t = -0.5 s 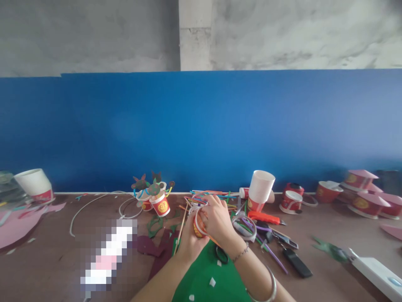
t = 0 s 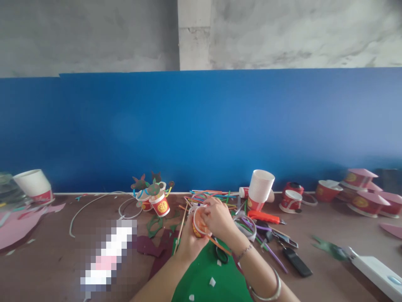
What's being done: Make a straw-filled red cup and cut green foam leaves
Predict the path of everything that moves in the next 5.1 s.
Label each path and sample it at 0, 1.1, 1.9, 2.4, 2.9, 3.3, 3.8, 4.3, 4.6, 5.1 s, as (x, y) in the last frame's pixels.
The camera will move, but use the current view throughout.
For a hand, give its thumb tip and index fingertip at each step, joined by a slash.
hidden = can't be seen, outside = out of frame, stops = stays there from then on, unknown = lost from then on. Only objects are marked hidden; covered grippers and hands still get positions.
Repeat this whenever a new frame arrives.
red paper cup with yellow emblem: (199, 223) (207, 228) (195, 221) (197, 220) (201, 227) (206, 232) (204, 232) (202, 226) stops
bent orange straw: (207, 234) (205, 246) (188, 214) (189, 214) (195, 235) (201, 239) (199, 220) stops
left hand: (212, 234)/(205, 211) (215, 244)/(208, 221) (204, 223)/(199, 209) (209, 231)/(203, 213) unknown
right hand: (204, 214)/(204, 222) (205, 211)/(206, 217) (213, 193)/(211, 199) (203, 201)/(201, 208) (199, 206)/(200, 216) (203, 204)/(202, 212) (208, 207)/(200, 200) (208, 213)/(208, 216) (207, 214)/(204, 215) (206, 213)/(203, 215)

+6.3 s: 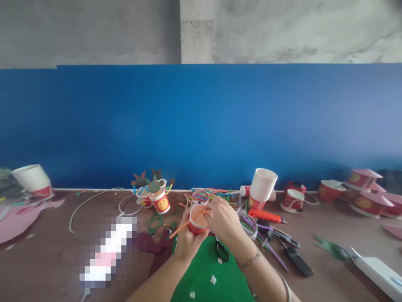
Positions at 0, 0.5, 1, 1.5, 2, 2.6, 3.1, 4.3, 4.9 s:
red paper cup with yellow emblem: (199, 221) (196, 221) (197, 218) (204, 225) (208, 230) (205, 228) (205, 231) (206, 228) (205, 227)
bent orange straw: (195, 217) (194, 217) (196, 211) (203, 216) (211, 221) (206, 216) (195, 219) (204, 213) (202, 214)
left hand: (208, 227)/(196, 206) (207, 230)/(195, 208) (207, 226)/(195, 205) (213, 237)/(208, 213) (217, 244)/(212, 216) (215, 240)/(209, 213) (217, 243)/(210, 218) (216, 240)/(208, 215) (214, 236)/(205, 213)
right hand: (208, 212)/(205, 213) (203, 213)/(202, 220) (208, 208)/(201, 208) (212, 213)/(205, 210) (226, 226)/(213, 226) (220, 223)/(209, 219) (210, 216)/(212, 222) (214, 216)/(214, 221) (210, 213)/(209, 219)

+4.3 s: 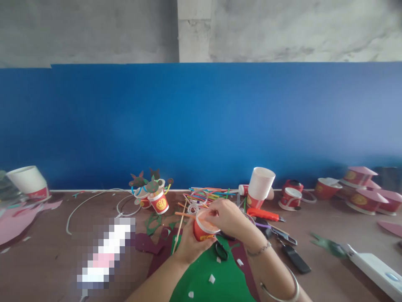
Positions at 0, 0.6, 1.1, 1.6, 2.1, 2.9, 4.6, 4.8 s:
red paper cup with yellow emblem: (205, 227) (203, 227) (202, 223) (195, 217) (193, 216) (192, 215) (199, 207) (202, 213)
bent orange straw: (202, 213) (201, 213) (201, 209) (192, 202) (190, 201) (188, 200) (197, 196) (199, 197)
left hand: (215, 240)/(207, 215) (213, 236)/(203, 212) (210, 232)/(202, 209) (201, 223)/(192, 207) (198, 222)/(191, 207) (195, 221)/(188, 207) (197, 216)/(194, 201) (191, 201)/(195, 193)
right hand: (212, 215)/(212, 221) (209, 212)/(208, 219) (207, 204)/(200, 201) (217, 195)/(215, 203) (203, 203)/(203, 210) (203, 204)/(202, 205) (197, 215)/(194, 204) (198, 211)/(194, 202)

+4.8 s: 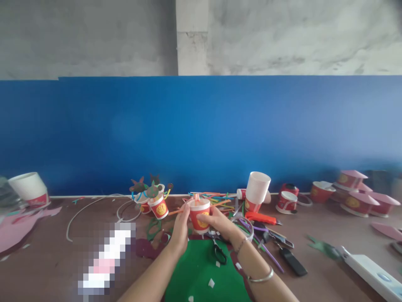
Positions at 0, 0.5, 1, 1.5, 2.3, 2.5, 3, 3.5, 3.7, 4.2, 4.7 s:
red paper cup with yellow emblem: (200, 216) (201, 231) (194, 227) (196, 236) (205, 222) (206, 221) (206, 229) stops
bent orange straw: (197, 200) (202, 209) (196, 207) (201, 211) (207, 204) (207, 204) (206, 209) (204, 211) stops
left hand: (190, 205)/(194, 197) (202, 202)/(202, 209) (195, 197)/(200, 203) (201, 200)/(205, 203) (192, 196)/(195, 196) (195, 199)/(199, 197) (203, 208)/(205, 205) (204, 208)/(206, 207) stops
right hand: (197, 215)/(193, 206) (196, 235)/(193, 221) (205, 199)/(200, 209) (199, 217)/(197, 221) (209, 201)/(211, 209) (209, 203)/(207, 208) (208, 208)/(204, 212) (208, 210)/(204, 215) (209, 210)/(203, 212) (207, 212)/(202, 212) (207, 209)/(207, 213)

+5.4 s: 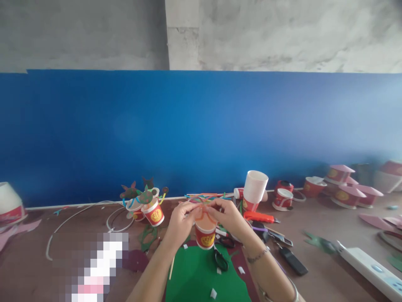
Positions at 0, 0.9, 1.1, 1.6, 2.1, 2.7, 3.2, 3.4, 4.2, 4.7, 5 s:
bent orange straw: (204, 210) (205, 215) (202, 210) (210, 205) (213, 205) (206, 212) (206, 214) (205, 214) (203, 211) (206, 213) (203, 212)
left hand: (201, 208)/(205, 205) (200, 212)/(204, 216) (199, 210)/(202, 211) (197, 204)/(197, 203) (206, 211)/(202, 218) (206, 213)/(205, 214) (205, 212)/(205, 215) (206, 213)/(206, 216) (202, 210)/(201, 215) (207, 213)/(205, 213) (201, 208)/(201, 211)
right hand: (206, 207)/(206, 213) (206, 211)/(209, 216) (205, 211)/(204, 211) (213, 204)/(211, 208) (214, 201)/(213, 206) (207, 211)/(205, 213) (207, 212)/(206, 213) (207, 214)/(206, 214) (204, 211)/(206, 215) (207, 212)/(207, 213) (211, 206)/(210, 206)

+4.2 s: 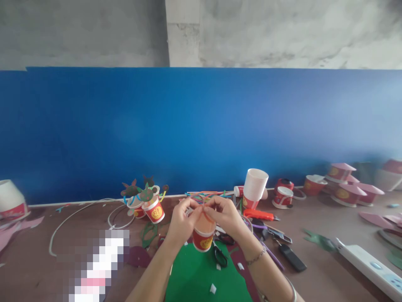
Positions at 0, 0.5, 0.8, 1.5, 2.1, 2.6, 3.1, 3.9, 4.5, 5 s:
red paper cup with yellow emblem: (203, 234) (206, 232) (204, 230) (203, 226) (203, 231) (207, 241) (210, 227) (209, 235) (206, 235) (203, 224)
left hand: (202, 208)/(201, 212) (207, 210)/(206, 210) (201, 206)/(201, 209) (198, 205)/(200, 207) (201, 207)/(201, 207) (207, 208)/(198, 204) (199, 202)/(197, 204) (205, 209)/(206, 211) (200, 209)/(202, 213) (200, 203)/(199, 193)
right hand: (204, 208)/(206, 212) (207, 209)/(208, 211) (211, 204)/(210, 204) (210, 207)/(215, 217) (210, 204)/(213, 212) (207, 211)/(206, 212) (211, 202)/(210, 202) (206, 208)/(206, 211) (205, 208)/(206, 212) (209, 198)/(206, 200)

